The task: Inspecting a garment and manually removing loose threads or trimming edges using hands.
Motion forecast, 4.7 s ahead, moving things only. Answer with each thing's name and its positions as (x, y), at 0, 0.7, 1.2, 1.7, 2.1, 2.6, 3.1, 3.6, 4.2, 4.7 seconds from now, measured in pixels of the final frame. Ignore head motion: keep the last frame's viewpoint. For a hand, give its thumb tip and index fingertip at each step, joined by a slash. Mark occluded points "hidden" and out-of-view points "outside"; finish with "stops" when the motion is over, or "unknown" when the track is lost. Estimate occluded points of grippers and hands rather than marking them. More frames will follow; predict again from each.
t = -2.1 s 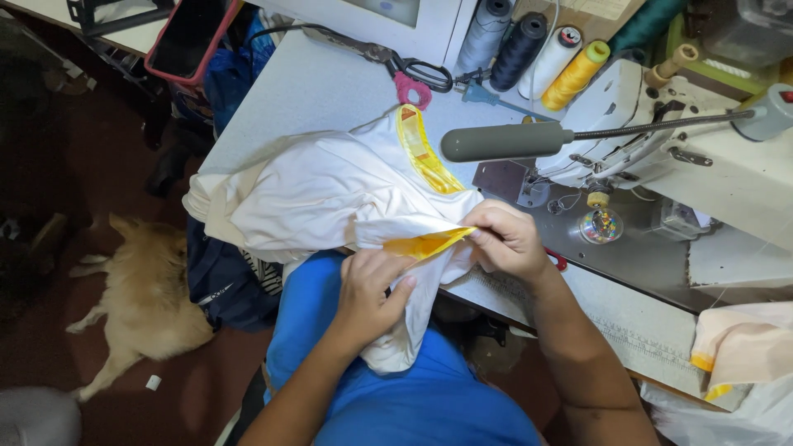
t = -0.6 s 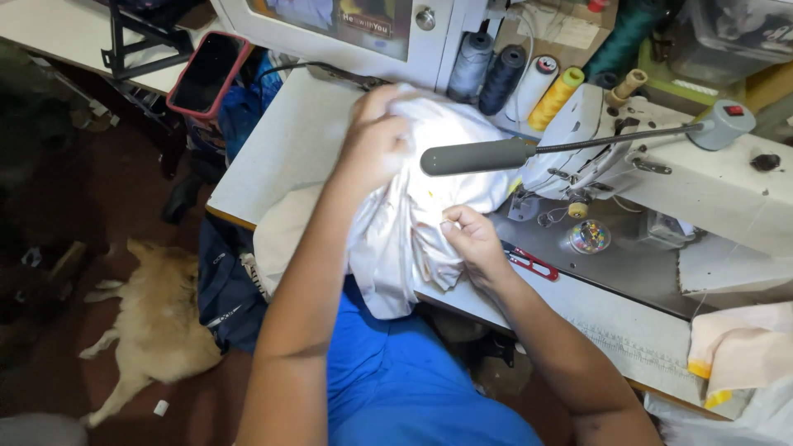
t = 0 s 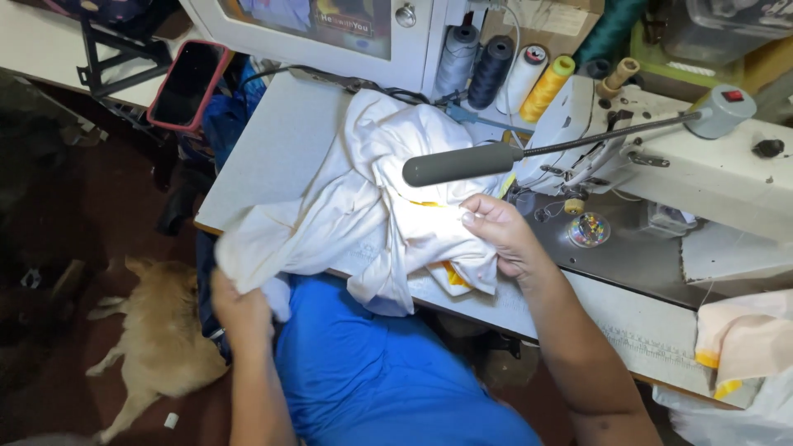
white garment with yellow trim: (378, 204) (396, 175) (393, 197) (398, 200) (397, 202) (400, 209) (381, 193) (393, 208) stops
left hand: (260, 269)/(241, 257) (413, 264)/(387, 239) (303, 271)/(301, 264) (412, 265)/(417, 252) (390, 242)/(392, 228) (404, 213)/(404, 217) (331, 224)/(319, 216) (391, 197)/(394, 188) (394, 201)/(397, 177) (391, 192)/(398, 172)
right hand: (463, 218)/(461, 217) (475, 212)/(473, 210) (458, 224)/(451, 223) (471, 223)/(464, 227) (475, 222)/(466, 229) (476, 215)/(468, 219) (438, 242)/(429, 239) (464, 220)/(459, 208) (455, 218)/(454, 211) (454, 215)/(450, 210)

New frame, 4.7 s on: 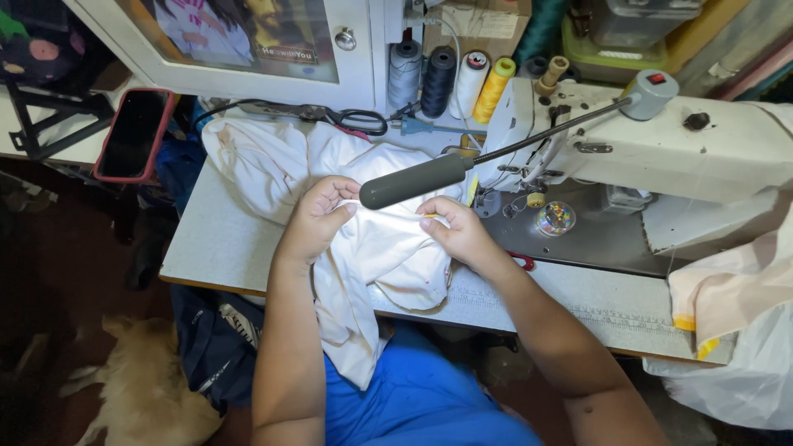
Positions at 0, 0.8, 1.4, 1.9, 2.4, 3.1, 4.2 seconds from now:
white garment with yellow trim: (362, 221) (360, 209) (357, 198) (354, 198) (355, 201) (353, 203) (363, 221)
left hand: (356, 206)/(359, 185) (360, 207)/(361, 195) (357, 214)/(350, 197) (356, 211)/(349, 195) stops
right hand: (421, 219)/(417, 214) (416, 225)/(413, 215) (415, 223)/(412, 216) (415, 221)/(409, 213) (414, 221)/(410, 217) (412, 223)/(410, 217) (563, 222)/(560, 219)

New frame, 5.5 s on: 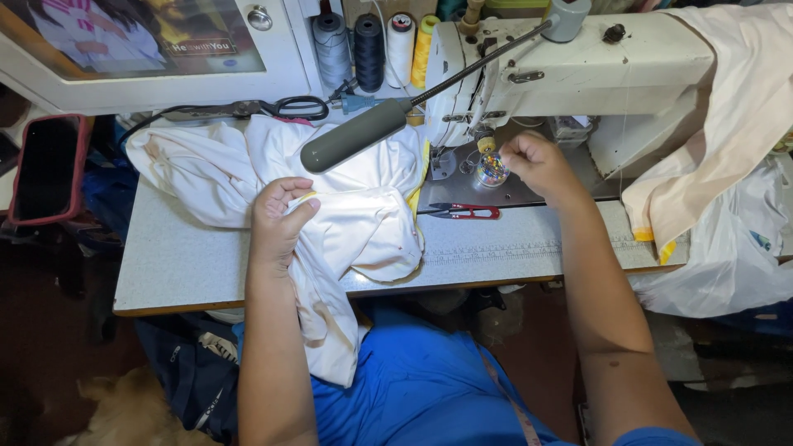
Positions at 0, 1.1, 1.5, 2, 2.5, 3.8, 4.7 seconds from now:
white garment with yellow trim: (325, 204) (323, 203) (325, 204) (315, 204) (312, 206) (306, 195) (311, 197)
small ball-head sewing pin: (501, 154) (464, 228) hidden hidden hidden hidden hidden
right hand: (502, 157)/(504, 159) (464, 227)/(461, 228) (464, 228)/(463, 227) (448, 213)/(452, 217) (345, 193)/(353, 195) (347, 202)/(356, 203) (344, 200)/(353, 201)

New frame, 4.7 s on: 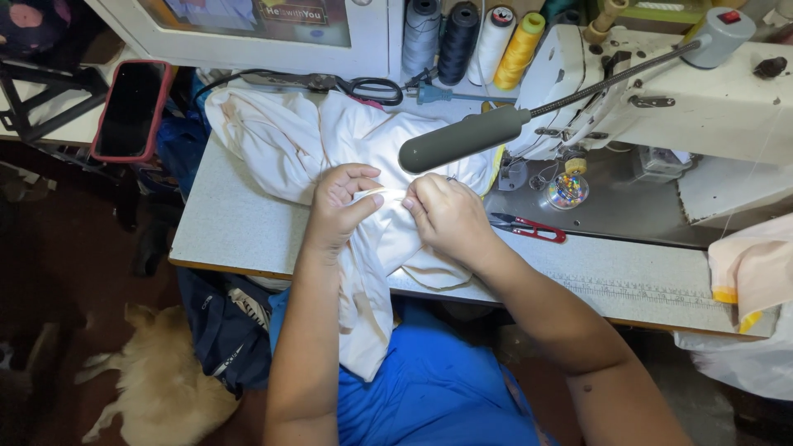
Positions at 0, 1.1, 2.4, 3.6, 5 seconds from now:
left hand: (383, 195)/(376, 170) (383, 196)/(370, 170) (366, 226)/(370, 227) (361, 197)/(366, 186) (378, 206)/(362, 188)

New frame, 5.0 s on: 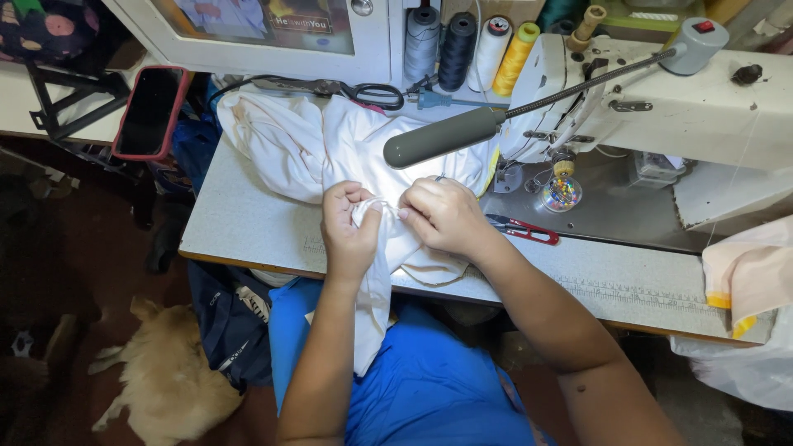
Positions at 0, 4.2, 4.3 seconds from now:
white garment with yellow trim: (374, 180) (366, 211) (366, 211)
right hand: (398, 208)/(409, 211) (404, 194)/(398, 168) (403, 194)/(399, 169)

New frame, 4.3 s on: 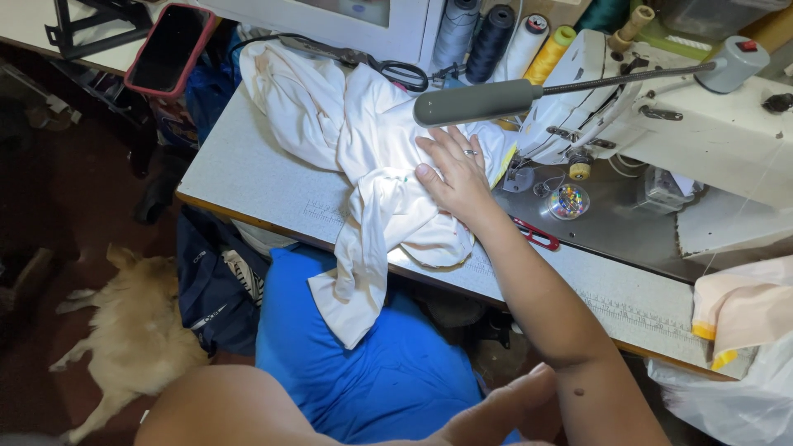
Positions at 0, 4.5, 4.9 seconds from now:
right hand: (418, 168)/(417, 144) (418, 166)/(413, 145) (400, 196)/(404, 182)

